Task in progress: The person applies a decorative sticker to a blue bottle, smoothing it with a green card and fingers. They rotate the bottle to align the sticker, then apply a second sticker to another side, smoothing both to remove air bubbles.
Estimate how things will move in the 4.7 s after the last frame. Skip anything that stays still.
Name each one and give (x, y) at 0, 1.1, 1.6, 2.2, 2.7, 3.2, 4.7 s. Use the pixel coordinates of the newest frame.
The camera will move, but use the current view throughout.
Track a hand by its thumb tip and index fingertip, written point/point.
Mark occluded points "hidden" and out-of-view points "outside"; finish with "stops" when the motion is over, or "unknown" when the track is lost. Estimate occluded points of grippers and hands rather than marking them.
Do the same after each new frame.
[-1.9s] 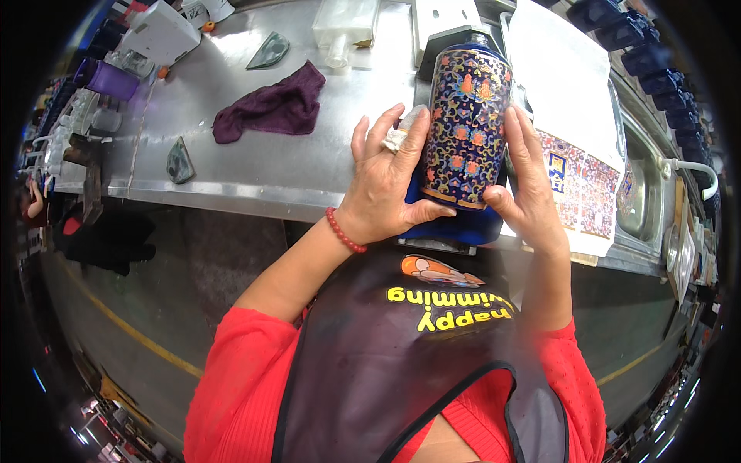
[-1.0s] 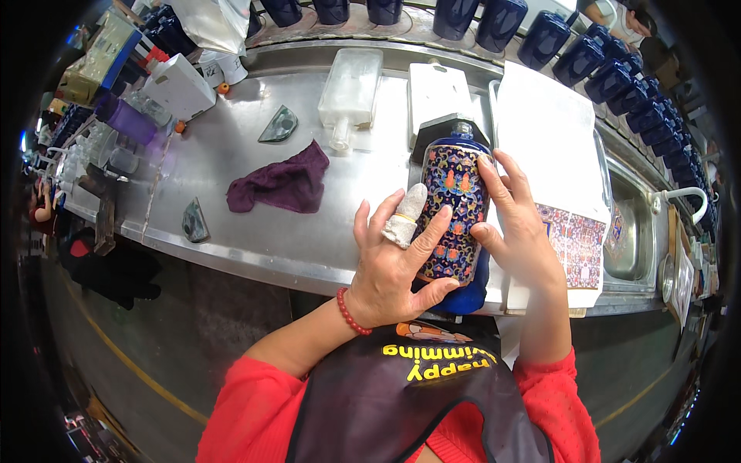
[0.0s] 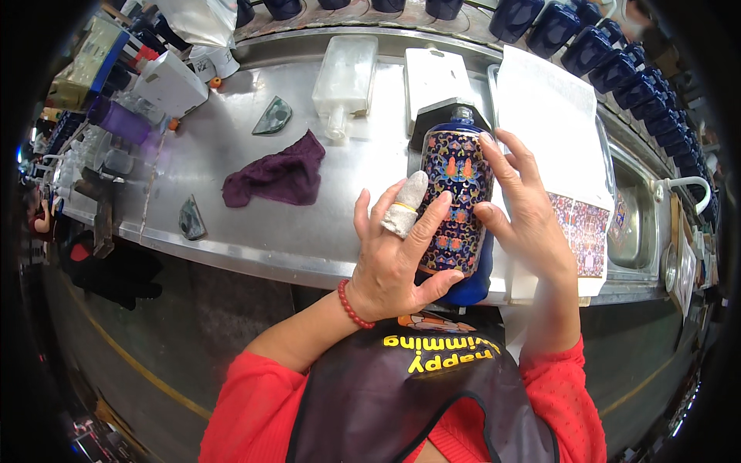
green scraper card: hidden (500, 155) (492, 151) (499, 156) (499, 157) (501, 160) (483, 230)
left hand: (461, 276)/(448, 201) (447, 238)/(448, 200) (441, 231)/(442, 198) (446, 231)/(447, 194) (452, 241)/(463, 205) (451, 245)/(460, 214) (436, 239)/(456, 213)
right hand: (470, 206)/(481, 142) (490, 160)/(477, 130) (489, 157)/(469, 131) (493, 166)/(475, 137) (490, 167)/(476, 139) (497, 170)/(482, 141) (488, 249)/(488, 235)

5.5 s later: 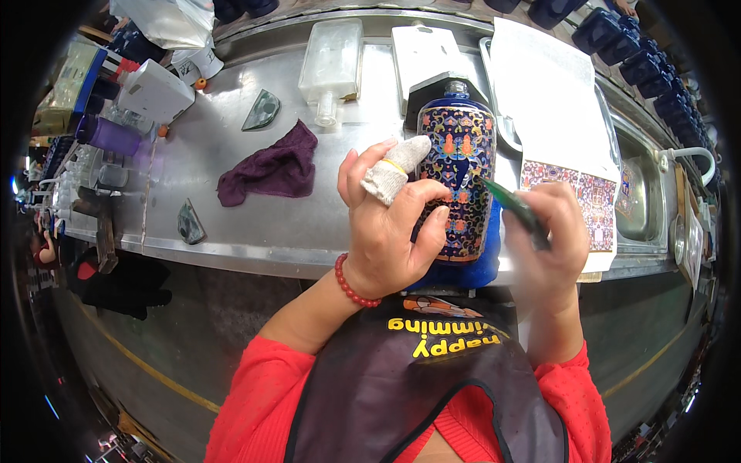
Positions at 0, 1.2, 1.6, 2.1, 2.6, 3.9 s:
green scraper card: (516, 212) (520, 195) (506, 129) (506, 129) (506, 129) hidden
left hand: (438, 214)/(439, 194) (454, 176)/(436, 148) (445, 158)/(431, 131) (441, 170)/(421, 128) (453, 181)/(419, 127) (472, 203)/(441, 120)
right hand: (510, 212)/(518, 199) (517, 192)/(523, 175) (514, 195)/(494, 158) (499, 204)/(465, 167) (500, 207)/(467, 173) (506, 183)/(475, 133)

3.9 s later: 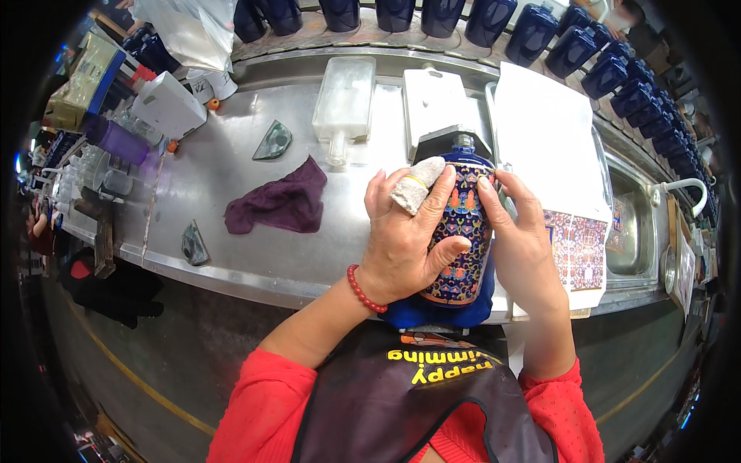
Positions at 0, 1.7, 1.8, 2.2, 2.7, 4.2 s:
green scraper card: hidden (529, 190) (528, 187) (504, 226) (522, 265) (508, 177)
left hand: (471, 251)/(448, 172) (485, 250)/(471, 186) (485, 250)/(471, 186) (454, 250)/(432, 185) (437, 276)/(418, 211) (460, 309)/(422, 211)
right hand: (502, 230)/(478, 185) (525, 195)/(527, 182) (522, 193)/(525, 179) (492, 240)/(490, 211) (492, 281)/(495, 262) (483, 302)/(466, 279)

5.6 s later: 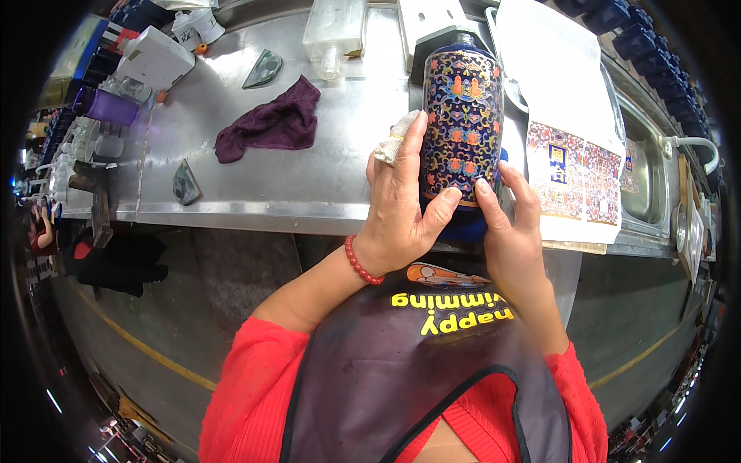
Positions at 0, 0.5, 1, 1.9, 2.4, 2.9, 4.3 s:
left hand: (455, 194)/(418, 117) (453, 185)/(416, 113) (460, 225)/(478, 198) (456, 213)/(462, 149) (469, 138)/(437, 57) (462, 143)/(431, 58) (451, 214)/(461, 142)
right hand: (495, 217)/(474, 182) (496, 215)/(475, 182) (510, 211)/(500, 165) (512, 126)/(490, 74) (506, 128)/(496, 69) (516, 143)/(511, 92) (467, 222)/(485, 175)

